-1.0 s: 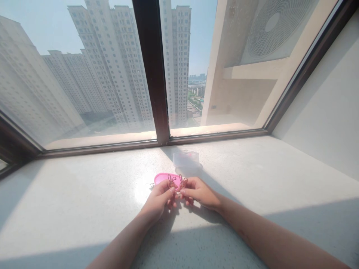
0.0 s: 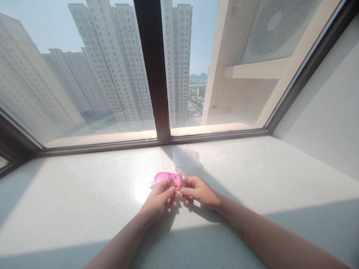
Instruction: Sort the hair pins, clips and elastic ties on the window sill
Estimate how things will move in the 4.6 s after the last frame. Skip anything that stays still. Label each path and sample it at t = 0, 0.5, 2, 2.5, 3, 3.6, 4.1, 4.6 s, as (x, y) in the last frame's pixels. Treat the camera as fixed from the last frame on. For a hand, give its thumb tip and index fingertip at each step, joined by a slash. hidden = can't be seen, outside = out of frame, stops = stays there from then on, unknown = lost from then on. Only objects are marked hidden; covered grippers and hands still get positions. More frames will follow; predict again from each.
bow-shaped hair clip: (172, 180) (172, 181) (172, 180) (172, 181) (172, 180) (172, 180) (177, 185) (178, 187)
bow-shaped hair clip: (183, 182) (183, 181) (183, 182) (182, 181) (182, 181) (183, 181) (181, 188) (184, 191)
left hand: (178, 186)/(177, 190) (178, 186)/(177, 190) (177, 186)/(177, 190) (177, 186)/(177, 190) (177, 186)/(177, 189) (177, 185)/(177, 189) (179, 188)/(181, 194) (181, 192)/(184, 198)
right hand: (179, 191)/(178, 194) (179, 191)/(179, 194) (179, 191)/(179, 195) (179, 191)/(179, 195) (179, 191)/(179, 194) (179, 192)/(179, 192) (179, 198)/(174, 176) (178, 204)/(175, 186)

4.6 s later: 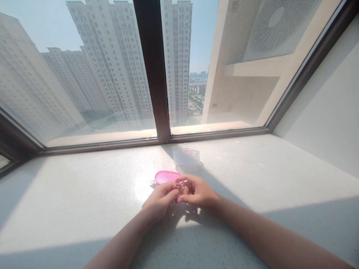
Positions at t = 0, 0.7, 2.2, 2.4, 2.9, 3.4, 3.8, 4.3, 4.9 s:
bow-shaped hair clip: (185, 189) (183, 183) (190, 165) hidden hidden hidden hidden hidden hidden
straight gold hair clip: hidden hidden hidden hidden hidden (149, 200) (153, 196) (152, 193) (159, 189)
straight gold hair clip: hidden (178, 195) (178, 195) (178, 195) (178, 195) (178, 195) (176, 198) (179, 193) (181, 188)
left hand: (181, 190)/(185, 196) (177, 184)/(183, 184) (182, 170)/(185, 171) (181, 171)/(185, 170) (182, 170)/(185, 166) (162, 157)/(163, 158) (151, 196)/(149, 197) (153, 193)/(154, 194) (162, 189)/(157, 189)
right hand: (178, 202)/(176, 185) (182, 185)/(183, 189) (195, 163)/(196, 165) (195, 163)/(195, 165) (197, 163)/(195, 164) (187, 188)/(178, 182) (183, 199)/(176, 201) (186, 195)/(174, 192) (182, 188)/(180, 193)

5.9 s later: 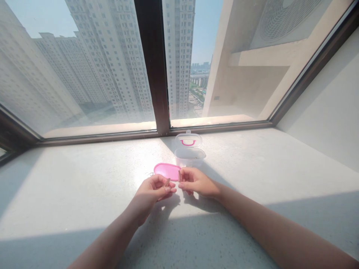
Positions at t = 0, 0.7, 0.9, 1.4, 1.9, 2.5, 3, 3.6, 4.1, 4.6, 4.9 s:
straight gold hair clip: (169, 184) (165, 177) (168, 178) stops
left hand: (175, 186)/(168, 187) (176, 183)/(176, 181) (177, 184)/(175, 183) (176, 182)/(175, 185) (177, 185)/(179, 187) (177, 185)/(177, 188) (176, 185)/(175, 190) stops
right hand: (177, 186)/(183, 184) (178, 181)/(178, 187) (179, 188)/(178, 188) (180, 185)/(177, 187) (178, 186)/(183, 195) (177, 189)/(182, 197) (177, 187)/(178, 193) stops

